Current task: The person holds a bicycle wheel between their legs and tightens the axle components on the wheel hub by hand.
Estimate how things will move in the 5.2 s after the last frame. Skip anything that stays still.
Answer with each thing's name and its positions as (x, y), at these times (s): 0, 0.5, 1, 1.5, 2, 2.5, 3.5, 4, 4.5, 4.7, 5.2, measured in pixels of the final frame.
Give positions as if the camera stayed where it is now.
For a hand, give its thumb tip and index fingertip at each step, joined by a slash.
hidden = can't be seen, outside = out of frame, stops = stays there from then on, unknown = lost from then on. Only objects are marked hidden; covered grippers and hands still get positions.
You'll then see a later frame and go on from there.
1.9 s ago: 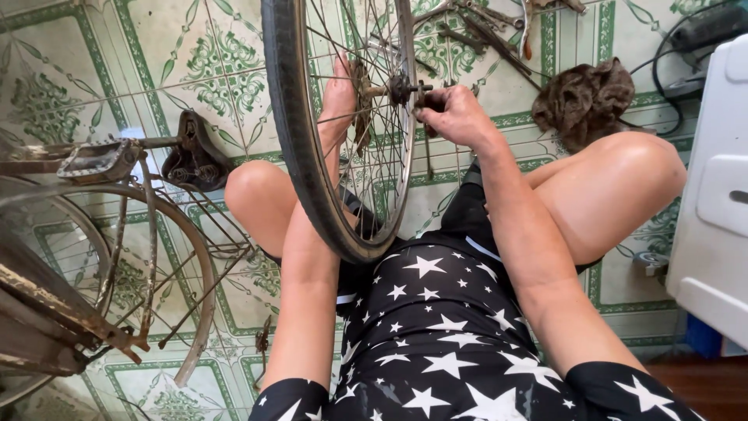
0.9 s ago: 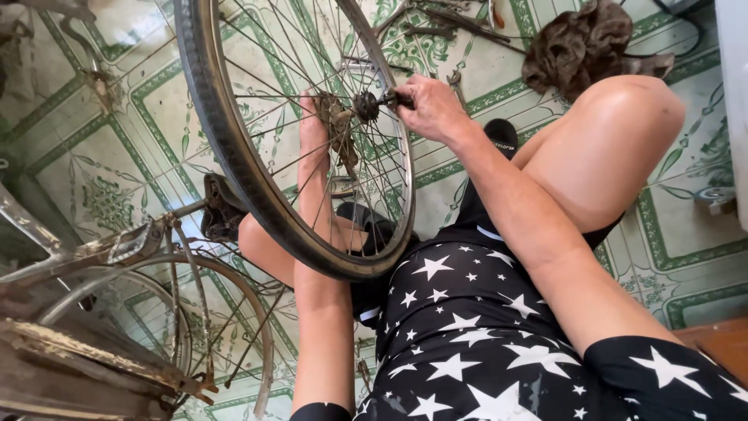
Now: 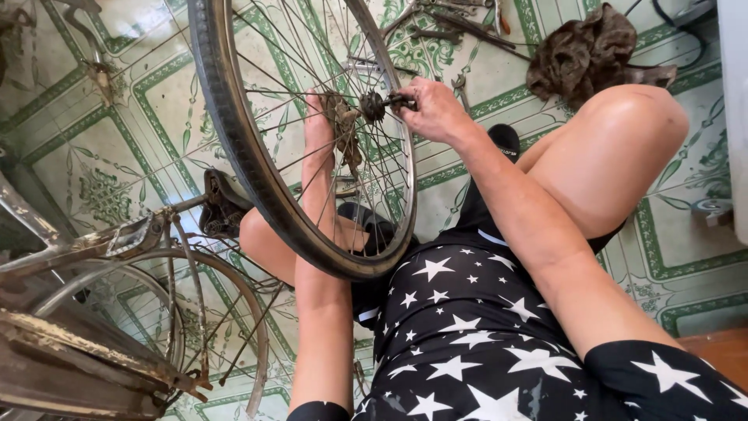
bicycle wheel: (321, 115) (321, 114) (323, 116) (327, 116) (327, 117) (329, 114) (331, 113) (330, 113) (334, 114) stops
dark metal socket wrench: (408, 104) (415, 119) (408, 101) (410, 114) (404, 121) (410, 100) (402, 111) (415, 100) (406, 97) stops
left hand: (308, 91)/(340, 99) (308, 93)/(323, 85) (309, 93)/(339, 101) (312, 91)/(319, 82) (311, 91)/(325, 87) (310, 86)/(332, 92) (313, 90)/(339, 94) (312, 90)/(332, 87) (314, 88)/(342, 91) (315, 87)/(334, 86) (316, 92)/(343, 96)
right hand: (398, 111)/(394, 100) (407, 127)/(403, 119) (401, 105)/(394, 94) (403, 114)/(398, 107) (395, 126)/(394, 120) (404, 108)/(398, 94) (395, 123)/(396, 123) (404, 110)/(404, 99) (399, 104)/(393, 90) (398, 104)/(391, 90) (400, 109)/(394, 97)

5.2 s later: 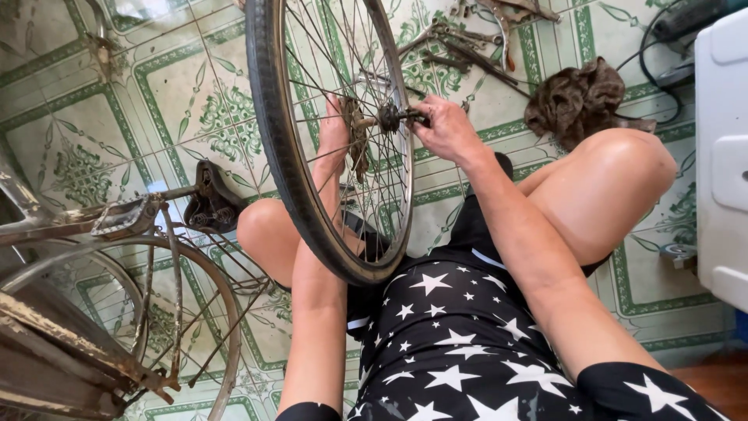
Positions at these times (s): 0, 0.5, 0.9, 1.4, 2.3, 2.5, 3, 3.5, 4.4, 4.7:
left hand: (330, 97)/(354, 105) (327, 95)/(352, 104) (329, 97)/(343, 97) (330, 96)/(344, 96) (328, 96)/(348, 99) (331, 97)/(350, 102) (330, 95)/(347, 99) (329, 90)/(342, 90) (329, 95)/(350, 100) (329, 97)/(350, 101)
right hand: (411, 124)/(406, 113) (417, 131)/(418, 122) (413, 121)/(411, 107) (416, 131)/(417, 125) (416, 125)/(414, 112) (417, 122)/(413, 109) (411, 134)/(412, 127) (411, 133)/(410, 122) (416, 121)/(408, 104) (416, 118)/(408, 102)

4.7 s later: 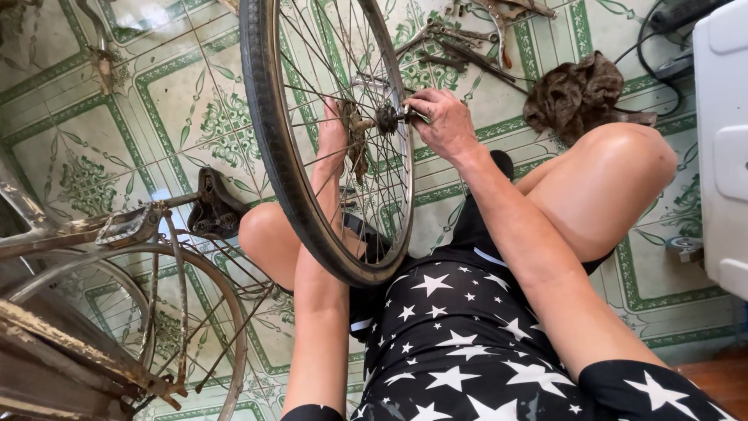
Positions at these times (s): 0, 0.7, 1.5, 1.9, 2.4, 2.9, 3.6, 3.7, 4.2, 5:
dark metal socket wrench: (416, 115) (415, 132) (416, 117) (415, 134) (417, 121) (414, 119) (417, 125) stops
right hand: (413, 119)/(405, 103) (409, 139)/(411, 130) (409, 122)/(403, 108) (409, 137)/(411, 133) (412, 127)/(405, 114) (410, 124)/(405, 111) (409, 132)/(410, 125) (412, 128)/(407, 119) stops

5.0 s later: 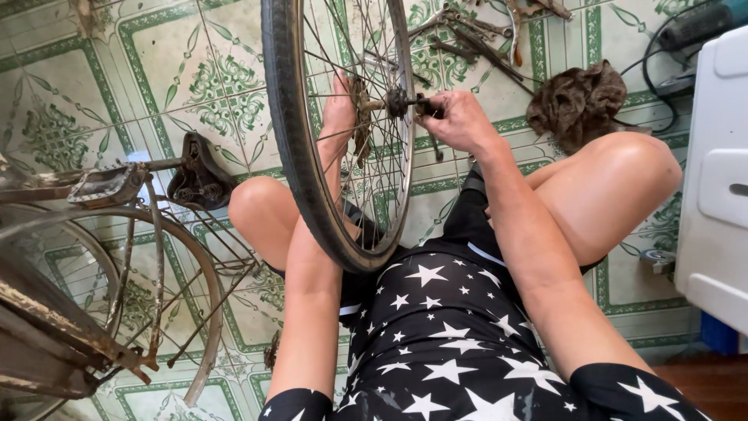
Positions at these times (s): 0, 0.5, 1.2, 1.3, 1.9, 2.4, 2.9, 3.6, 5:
bicycle wheel: (354, 108) (345, 105) (335, 101) (334, 100) (338, 100) (339, 100) (340, 105) (359, 109) (368, 107)
left hand: (338, 76)/(349, 72) (332, 76)/(352, 80) (326, 77)/(354, 94) (326, 76)/(354, 95) (327, 79)/(354, 95) (329, 78)/(354, 87) (333, 79)/(359, 93) (340, 79)/(356, 81) (345, 71)/(357, 100)
right hand: (422, 118)/(423, 106) (418, 119)/(415, 112) (418, 121)/(412, 105) (417, 120)/(412, 105) (417, 125)/(416, 117) (424, 131)/(422, 122) (425, 113)/(420, 100) (419, 119)/(421, 113) (424, 111)/(425, 94)

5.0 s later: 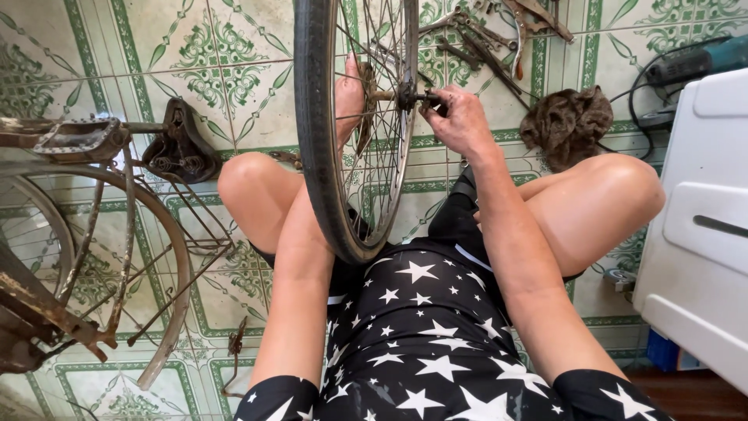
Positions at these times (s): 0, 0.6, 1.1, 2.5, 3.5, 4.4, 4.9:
bicycle wheel: (368, 97) (369, 98) (347, 93) (343, 88) (353, 89) (358, 89) (365, 100)
dark metal socket wrench: (436, 106) (434, 116) (432, 112) (427, 105) (435, 123) (438, 101) (436, 105)
left hand: (352, 56)/(357, 89) (353, 57)/(357, 90) (337, 59)/(345, 60) (342, 57)/(363, 85) (343, 52)/(361, 78) (349, 54)/(370, 80) (351, 56)/(366, 84)
right hand: (426, 109)/(428, 92) (424, 117)/(426, 114) (428, 118)/(429, 107) (425, 111)/(422, 93) (431, 130)/(432, 120) (434, 110)/(432, 95) (429, 112)/(431, 96)

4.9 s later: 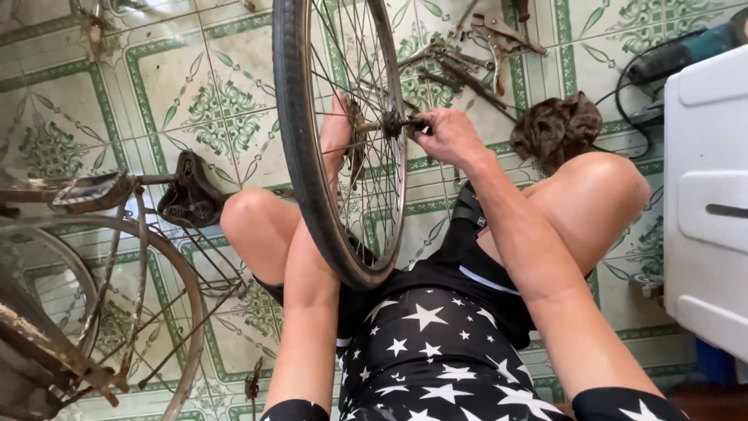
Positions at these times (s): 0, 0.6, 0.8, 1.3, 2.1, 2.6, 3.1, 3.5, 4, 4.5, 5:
bicycle wheel: (354, 129) (356, 123) (348, 123) (333, 123) stops
dark metal socket wrench: (421, 126) (421, 146) (420, 151) (422, 126) (419, 129) (416, 137) (428, 139) (423, 131) (415, 132) (416, 139) (425, 130)
right hand: (415, 133)/(416, 119) (414, 141)/(413, 142) (412, 153)/(413, 149) (416, 134)/(414, 119) (415, 138)/(409, 126) (409, 145)/(407, 142) (424, 144)/(420, 133) (418, 137)/(413, 130) (415, 140)/(413, 133) (409, 149)/(410, 142) (421, 139)/(416, 128)

